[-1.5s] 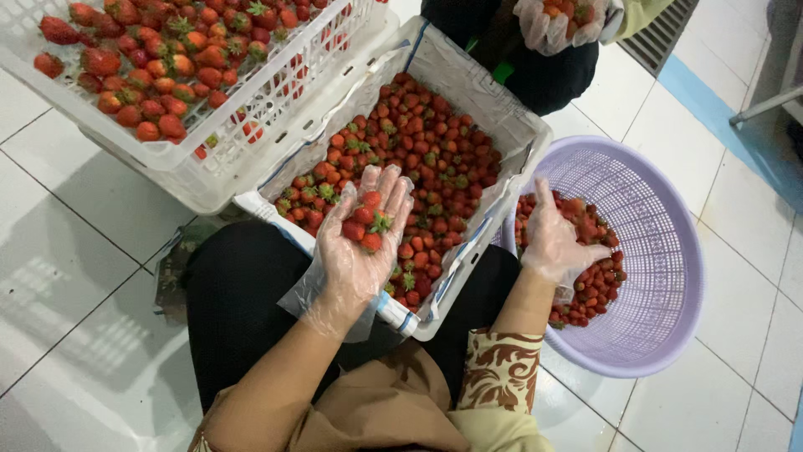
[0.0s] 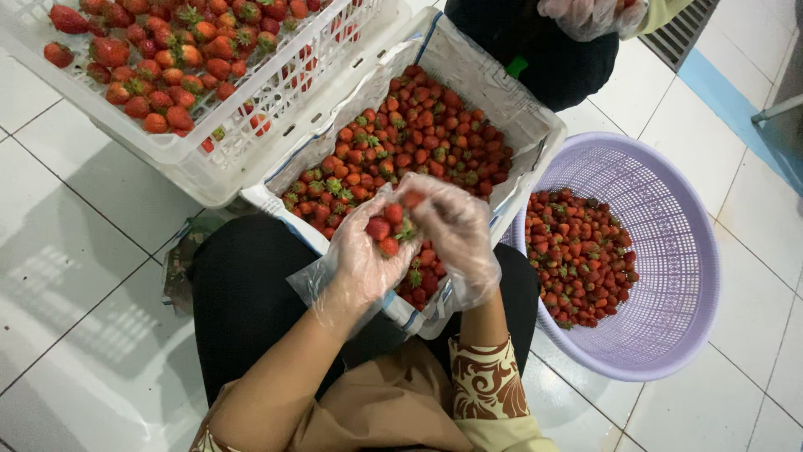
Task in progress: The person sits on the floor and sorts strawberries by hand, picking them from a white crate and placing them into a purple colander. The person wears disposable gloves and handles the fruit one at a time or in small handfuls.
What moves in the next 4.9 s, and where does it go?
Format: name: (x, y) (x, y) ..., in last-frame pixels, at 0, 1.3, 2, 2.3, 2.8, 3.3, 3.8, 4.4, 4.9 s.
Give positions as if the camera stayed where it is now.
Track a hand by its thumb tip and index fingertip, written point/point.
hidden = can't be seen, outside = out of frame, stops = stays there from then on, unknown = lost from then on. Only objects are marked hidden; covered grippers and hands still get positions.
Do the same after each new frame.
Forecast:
small handful of strawberries: (390, 227) (367, 219) (373, 227) (373, 229) (381, 219) (424, 204) (475, 195) hidden hidden
orange-red strawberry: hidden (388, 201) (442, 198) (450, 194) hidden hidden hidden hidden hidden
left hand: (377, 197)/(394, 185) (350, 182)/(380, 151) (356, 188)/(386, 158) (353, 187)/(387, 160) (349, 188)/(384, 164) (356, 193)/(379, 167) (331, 173)/(363, 148) (266, 171)/(294, 136) (263, 164)/(292, 129)
right hand: (412, 203)/(402, 186) (396, 206)/(399, 197) (462, 193)/(444, 180) (466, 184)/(444, 176) (376, 225)/(370, 201) (446, 169)/(410, 185) (487, 175)/(488, 166) (381, 268)/(378, 241) (405, 275)/(404, 241)

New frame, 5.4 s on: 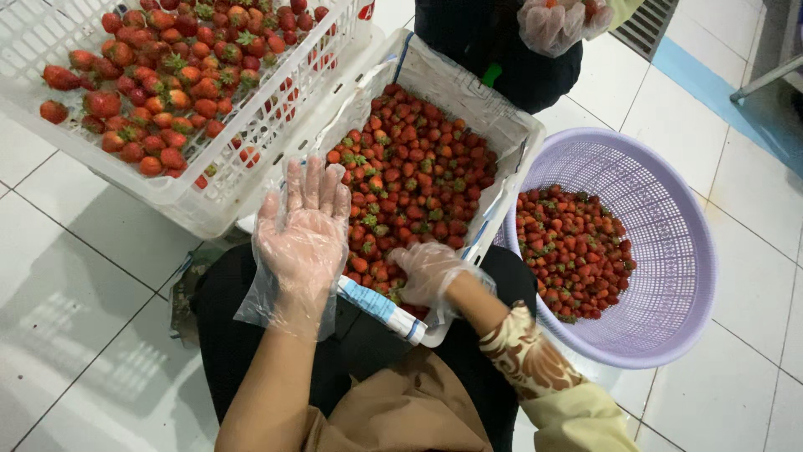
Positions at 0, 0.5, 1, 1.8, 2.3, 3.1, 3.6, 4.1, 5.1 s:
left hand: (269, 193)/(293, 160) (274, 193)/(297, 159) (275, 193)/(298, 160) (280, 193)/(301, 161) (278, 193)/(297, 163) (275, 197)/(296, 165) (276, 195)/(298, 165) (284, 195)/(306, 166) (291, 196)/(312, 166)
right hand: (400, 295)/(395, 251) (406, 291)/(386, 260) (412, 292)/(392, 263) (411, 300)/(394, 278) (422, 308)/(393, 279) (429, 318)/(387, 293) (411, 329)/(390, 301) (423, 317)/(383, 288) (415, 281)/(395, 267)

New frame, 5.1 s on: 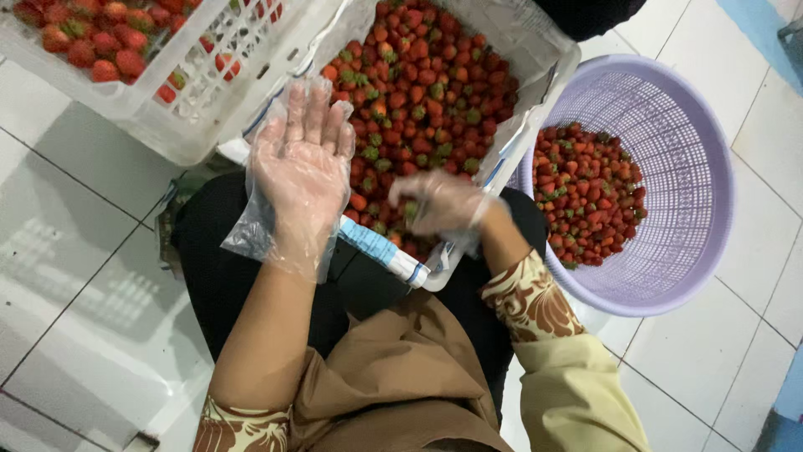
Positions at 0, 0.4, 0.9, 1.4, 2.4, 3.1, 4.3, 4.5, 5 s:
handful of leafy strawberries: (412, 208) (398, 123) (364, 156) (362, 147) (349, 147) stops
red strawberry: hidden hidden hidden hidden hidden hidden (431, 176) (446, 169) (452, 170)
left hand: (274, 123)/(299, 87) (339, 121)/(371, 110) (333, 129)/(360, 110) (319, 119)/(343, 108) (305, 117)/(329, 106) stops
right hand: (413, 227)/(392, 211) (364, 144)/(371, 111) (386, 165)/(365, 161) (429, 188)/(412, 169) (417, 176)/(418, 170) (426, 208)/(419, 198) (438, 161)/(432, 166) (458, 152)/(447, 156) (459, 159)/(448, 152)

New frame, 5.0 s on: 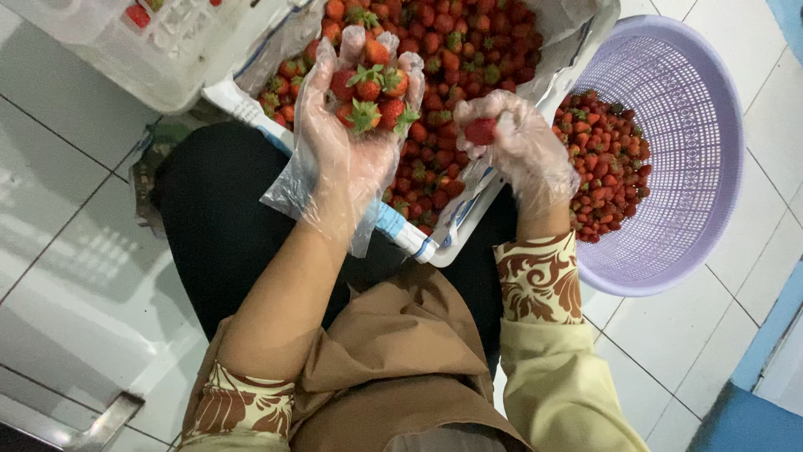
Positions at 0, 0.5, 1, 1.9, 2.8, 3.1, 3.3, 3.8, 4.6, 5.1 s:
handful of leafy strawberries: (373, 92) (373, 102) (372, 104) (372, 108) (360, 109) (359, 109) (360, 109) (361, 105) (379, 121) (379, 118)
red strawberry: (481, 131) (526, 61) (538, 103) (521, 110) (481, 135) (469, 143) (477, 150) hidden hidden hidden
red strawberry: hidden hidden hidden (391, 130) (397, 121) (463, 100) (473, 101) (533, 123) hidden hidden
orange-red strawberry: hidden hidden hidden hidden hidden (385, 90) (386, 89) (388, 89) (455, 84) (504, 83)
left hand: (321, 57)/(354, 43) (328, 57)/(357, 51) (330, 68)/(360, 56) (325, 68)/(356, 63) (311, 75)/(346, 60) (310, 70)/(347, 61) (313, 70)/(347, 60) (312, 66)/(347, 56) (344, 80)/(374, 69) (340, 74)/(374, 64)
right hand: (491, 118)/(478, 110) (569, 50)/(528, 51) (568, 88)/(546, 81) (548, 90)/(542, 91) (393, 141)/(401, 101) (493, 95)/(453, 69) (498, 96)/(464, 66) (563, 87)/(556, 81) (457, 88)/(466, 54) (532, 89)/(509, 74)

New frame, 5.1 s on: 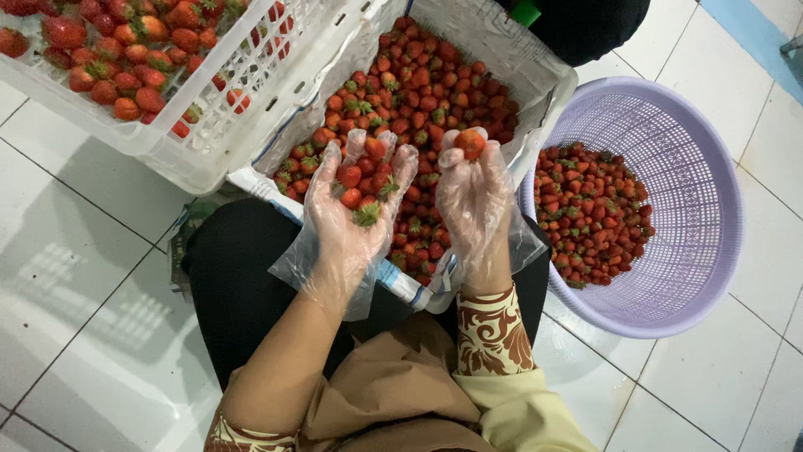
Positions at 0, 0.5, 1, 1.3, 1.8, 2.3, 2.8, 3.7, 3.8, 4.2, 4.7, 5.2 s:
handful of leafy strawberries: (365, 181) (362, 180) (362, 179) (366, 181) (361, 178) (362, 178) (363, 178) (373, 190) (373, 189) (370, 186) (374, 200) (372, 197)
orange-red strawberry: (469, 143) (437, 174) (431, 170) (443, 182) hidden hidden hidden hidden hidden hidden hidden hidden
red strawberry: hidden hidden hidden hidden (404, 169) (424, 174) (443, 185) (467, 178) (469, 178) hidden hidden hidden
pale orange strawberry: hidden hidden hidden hidden hidden hidden (372, 146) (466, 141) (469, 141) hidden hidden hidden
left hand: (331, 150)/(357, 140) (328, 149)/(351, 139) (327, 148)/(353, 139) (332, 154)/(357, 140) (326, 149)/(351, 132) (327, 149)/(354, 138) (328, 149)/(355, 137) (346, 152)/(378, 141) (346, 153)/(378, 140) (341, 151)/(372, 133) (355, 152)/(380, 147) (355, 159)/(398, 137)
right hand: (495, 146)/(473, 136) (436, 198)/(463, 172) (433, 192)/(436, 154) (437, 166)/(427, 138) (408, 176)/(400, 153) (442, 180)/(427, 153) (463, 143)/(432, 164) (481, 138)/(455, 127) (480, 141)/(458, 126) (618, 164)/(600, 138) (394, 181)/(383, 149) (462, 138)/(446, 127)

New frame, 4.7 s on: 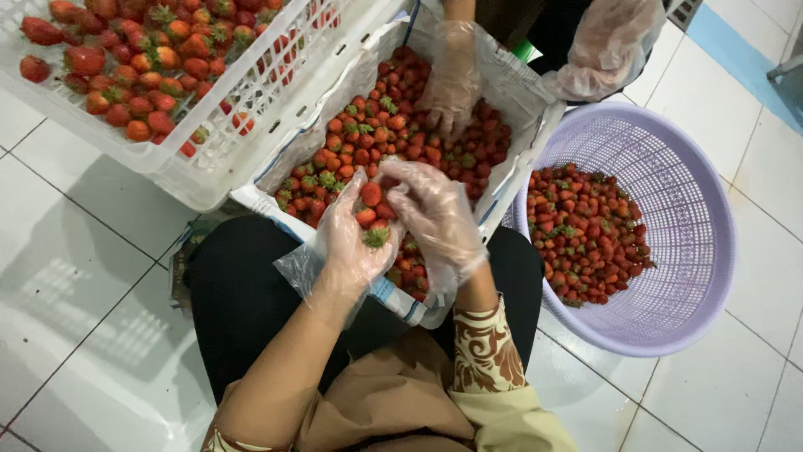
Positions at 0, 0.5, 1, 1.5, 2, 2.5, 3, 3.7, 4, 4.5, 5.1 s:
handful of leafy strawberries: (374, 213) (372, 210) (372, 209) (389, 229) (379, 225) (373, 220) stops
pair of small red strawberries: hidden (441, 167) (453, 171) (461, 188) (469, 206) (449, 215) (450, 217) (451, 220) (456, 219) hidden hidden
red strawberry: (370, 193) (370, 189) (370, 188) (402, 192) (475, 162) hidden hidden hidden hidden hidden hidden
red strawberry: hidden (385, 207) (386, 206) (388, 209) (391, 212) (383, 203) (399, 193) (432, 199) (437, 193) hidden hidden
left hand: (356, 168)/(379, 164) (355, 174)/(396, 154) (356, 171)/(397, 153) (378, 186)/(398, 178) (367, 177)/(408, 163) (345, 168)/(387, 146) (345, 171)/(380, 147) (342, 169)/(378, 143) (344, 172)/(382, 144) (342, 172)/(379, 145) (340, 176)/(371, 148)
right hand: (392, 195)/(382, 165) (456, 154)/(442, 145) (466, 153)/(447, 146) (391, 200)/(393, 189) (499, 157)/(455, 154) (432, 188)/(435, 177) (398, 183)/(410, 185) (452, 189)/(442, 173) (452, 193)/(450, 169) (540, 160)/(541, 167) (378, 248)/(369, 212)

